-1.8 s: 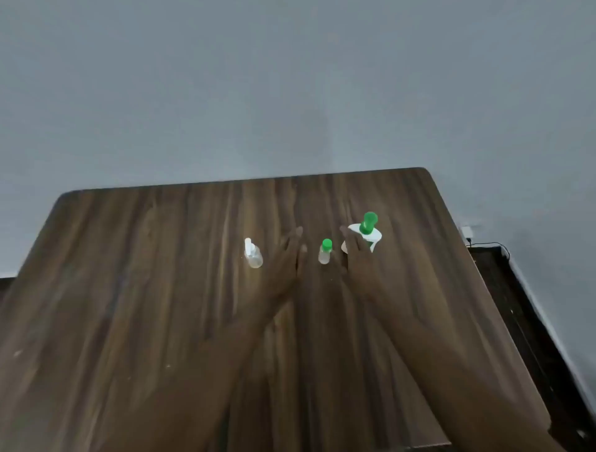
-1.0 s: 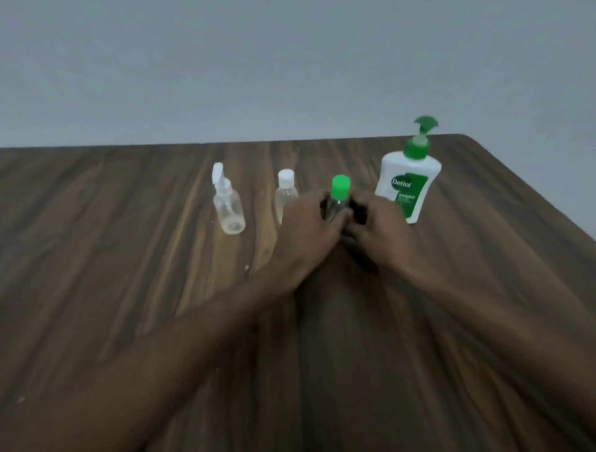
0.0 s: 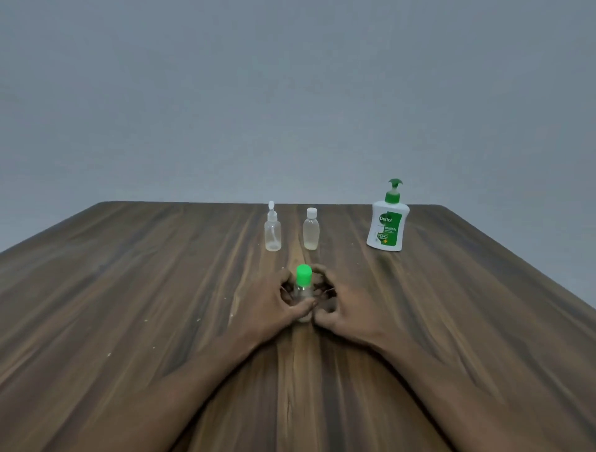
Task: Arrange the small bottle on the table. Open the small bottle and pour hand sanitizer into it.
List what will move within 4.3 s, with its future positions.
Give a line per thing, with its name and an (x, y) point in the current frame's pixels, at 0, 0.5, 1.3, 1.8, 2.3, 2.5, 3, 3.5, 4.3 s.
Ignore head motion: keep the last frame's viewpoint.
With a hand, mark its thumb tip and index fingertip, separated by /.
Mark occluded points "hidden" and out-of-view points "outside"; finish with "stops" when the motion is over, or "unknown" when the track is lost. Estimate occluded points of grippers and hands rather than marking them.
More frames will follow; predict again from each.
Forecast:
green bottle cap: (304, 275) (308, 273) (303, 271) (301, 270) (299, 267) (297, 268) (302, 265) (310, 244) (325, 271)
white and green Dettol pump bottle: (387, 223) (387, 223) (372, 271) (385, 276) (377, 272) stops
right hand: (311, 309)/(306, 268) (383, 241)/(415, 225) (359, 280)/(369, 259) (367, 281)/(389, 261) (276, 255)/(307, 260) (287, 258)/(307, 271) (290, 270)/(306, 268) (315, 243)/(294, 238) (357, 254)/(353, 247)

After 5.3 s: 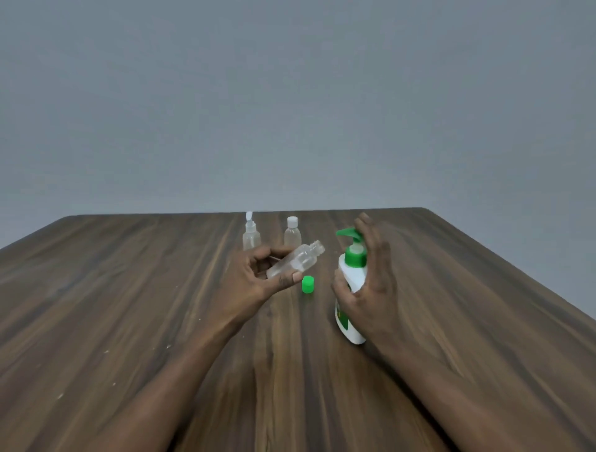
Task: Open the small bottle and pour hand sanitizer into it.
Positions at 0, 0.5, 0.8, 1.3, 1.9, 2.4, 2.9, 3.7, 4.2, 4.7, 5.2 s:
small clear plastic bottle: (296, 261) (297, 258) (303, 257) (313, 257) (307, 252) (308, 253) (305, 256) stops
left hand: (303, 277)/(296, 251) (301, 271)/(290, 250) (305, 272)/(297, 248) (316, 274)/(307, 248) (305, 271)/(298, 243) (309, 273)/(300, 242) (303, 275)/(294, 244) stops
right hand: (339, 268)/(360, 220) (331, 273)/(346, 226) (331, 274)/(346, 226) (338, 270)/(358, 233) (332, 275)/(357, 226) (330, 271)/(350, 228) (335, 269)/(348, 233) stops

